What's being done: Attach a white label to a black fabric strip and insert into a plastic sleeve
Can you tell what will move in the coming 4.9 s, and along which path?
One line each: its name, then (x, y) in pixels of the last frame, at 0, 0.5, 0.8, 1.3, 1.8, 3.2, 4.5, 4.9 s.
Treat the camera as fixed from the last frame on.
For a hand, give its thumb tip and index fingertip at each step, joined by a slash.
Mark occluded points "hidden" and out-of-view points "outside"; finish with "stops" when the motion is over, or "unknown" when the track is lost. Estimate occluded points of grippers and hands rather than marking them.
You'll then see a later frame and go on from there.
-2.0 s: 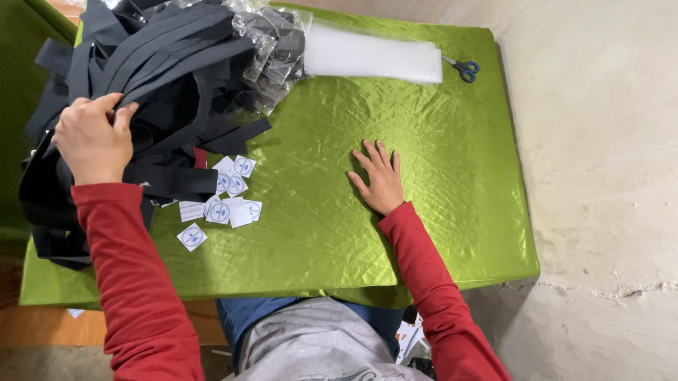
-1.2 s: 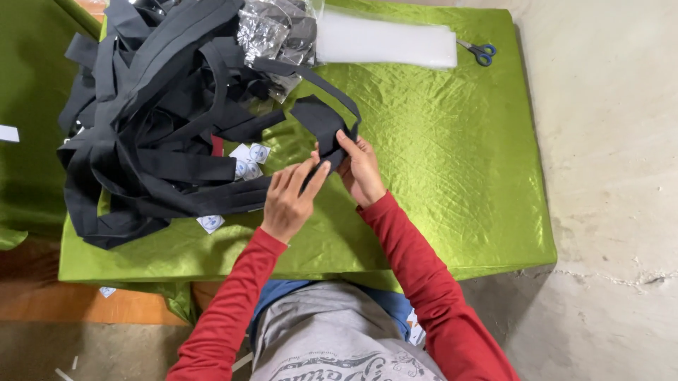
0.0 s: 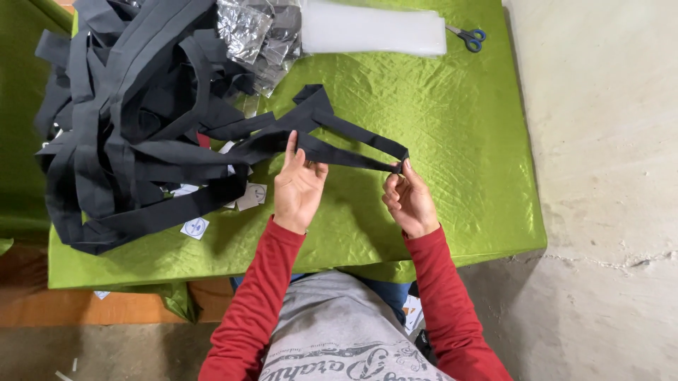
black fabric necktie strip: (318, 150) (333, 179) (324, 172) (317, 187) (320, 185) (320, 181) (301, 170) (344, 168)
black fabric strip with folded tip: (246, 159) (251, 172) stops
left hand: (300, 153)/(296, 136) (288, 187)/(228, 168) (248, 184)/(188, 191) (219, 199)/(152, 210) (305, 205)/(297, 178) (332, 212)/(325, 190) (293, 209)/(307, 200) (203, 233)/(192, 206)
right hand: (405, 161)/(391, 166) (426, 152)/(419, 145) (478, 151)/(473, 145) (475, 146)/(495, 138) (320, 218)/(314, 193) (350, 190)/(350, 163) (282, 159)/(275, 138) (448, 107)/(437, 98)

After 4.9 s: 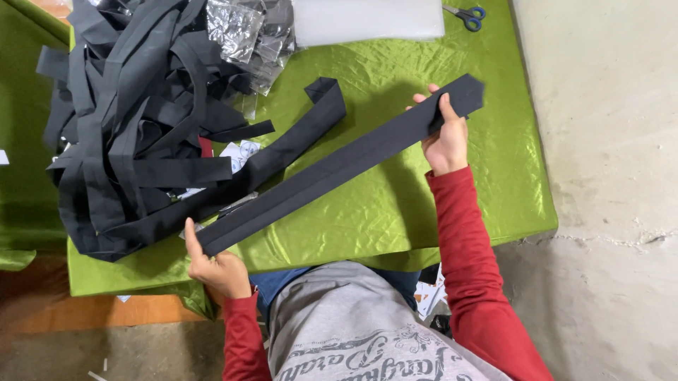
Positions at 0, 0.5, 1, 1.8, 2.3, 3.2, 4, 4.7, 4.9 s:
black fabric necktie strip: (339, 167) (354, 167) (339, 173) (339, 179) (339, 179) (337, 178) (339, 179) (332, 179) (333, 179)
left hand: (200, 244)/(187, 218) (237, 235)/(223, 255) (218, 221)/(215, 248) (319, 204)/(316, 183) (324, 202)/(317, 179) (303, 202)/(303, 184) (217, 243)/(195, 231) (196, 245)/(180, 236) (206, 239)/(188, 230)
right hand: (443, 95)/(432, 86) (495, 93)/(480, 86) (459, 98)/(474, 78) (326, 207)/(312, 186) (389, 140)/(399, 111) (439, 124)/(435, 113) (459, 111)/(480, 90) (466, 114)/(475, 99) (470, 110)/(476, 99)

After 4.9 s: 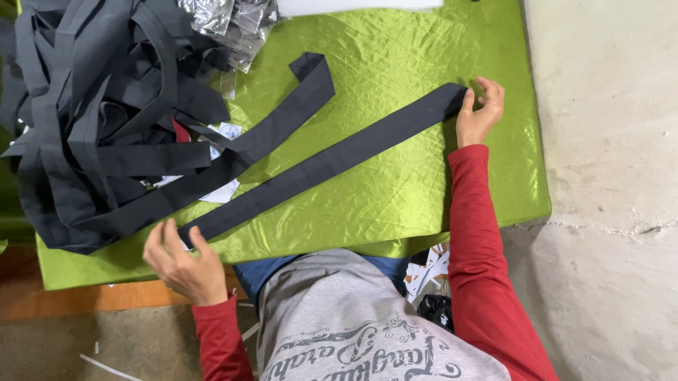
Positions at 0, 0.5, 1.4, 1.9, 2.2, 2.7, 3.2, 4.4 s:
left hand: (192, 229)/(171, 221) (295, 199)/(287, 181) (294, 196)/(289, 178) (257, 198)/(238, 197) (253, 212)/(227, 200) (201, 230)/(186, 208) (206, 242)/(183, 233) (307, 206)/(304, 181)
right hand: (471, 90)/(478, 77) (470, 91)/(471, 86) (424, 108)/(425, 89) (433, 107)/(433, 98) (439, 109)/(439, 95) (442, 106)/(448, 82) (440, 107)/(450, 93) (349, 173)/(345, 145)

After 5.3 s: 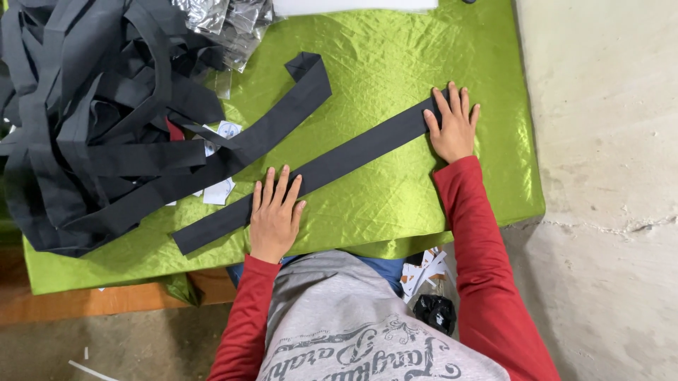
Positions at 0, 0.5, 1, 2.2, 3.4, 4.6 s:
left hand: (303, 200)/(300, 176) (204, 232)/(197, 217) (194, 241)/(184, 222) (303, 194)/(301, 172) (198, 239)/(182, 230) (204, 230)/(198, 222)
right hand: (426, 112)/(434, 91) (431, 112)/(430, 96) (437, 116)/(434, 110) (421, 126)/(433, 102) (429, 111)/(457, 94) (426, 116)/(433, 98)

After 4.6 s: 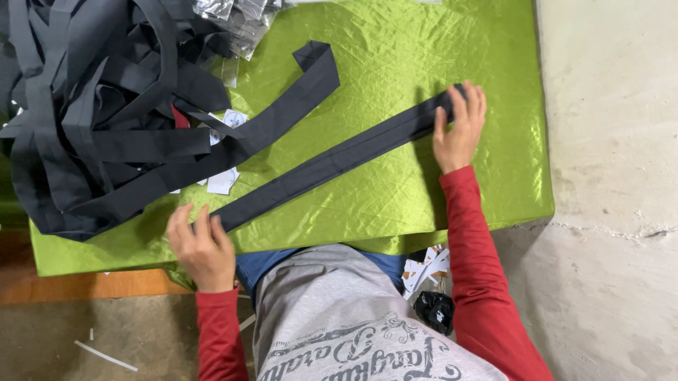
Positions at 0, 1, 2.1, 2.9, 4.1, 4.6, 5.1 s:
black fabric necktie strip: (334, 162) (326, 162) (334, 158) (331, 157) (331, 157) (319, 163) (317, 146)
left hand: (213, 215)/(206, 207) (282, 189)/(279, 173) (244, 233)/(216, 203) (340, 183)/(334, 151) (340, 179)/(334, 147) (239, 211)/(224, 189) (187, 217)/(188, 215)
right hand: (442, 107)/(450, 88) (404, 124)/(407, 105) (469, 124)/(457, 86) (445, 125)/(448, 85) (444, 97)/(454, 75) (443, 108)/(440, 92) (468, 98)/(465, 96)

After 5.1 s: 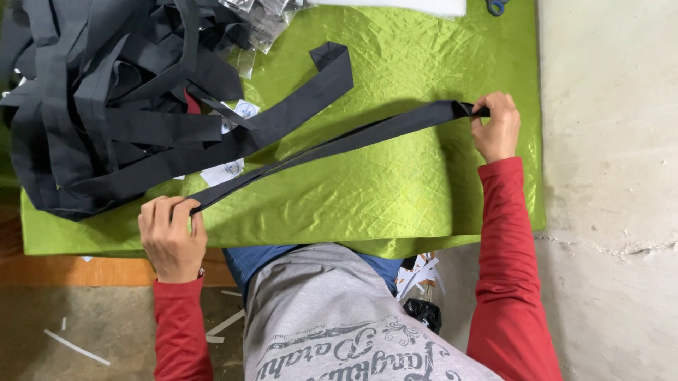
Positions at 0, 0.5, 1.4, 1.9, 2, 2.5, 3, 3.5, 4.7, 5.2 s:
black fabric necktie strip: (334, 146) (338, 170) (341, 170) (366, 168) (362, 167) (376, 164) (363, 165) (348, 164) stops
left hand: (194, 207)/(196, 204) (206, 221)/(193, 208) (209, 222)/(200, 213) (219, 223)/(200, 230) (215, 222)/(203, 232) (253, 215)/(236, 207) (225, 223)/(207, 207) (220, 226)/(199, 208) (280, 209)/(267, 188) (330, 201)/(322, 172)
right hand: (478, 113)/(476, 111) (460, 124)/(478, 124) (480, 115)/(479, 118) (538, 110)/(530, 111) (542, 113)/(535, 115) (546, 117)/(546, 116) (509, 108)/(518, 105) (480, 99)/(488, 104) (414, 135)/(419, 113) (455, 117)/(471, 98)

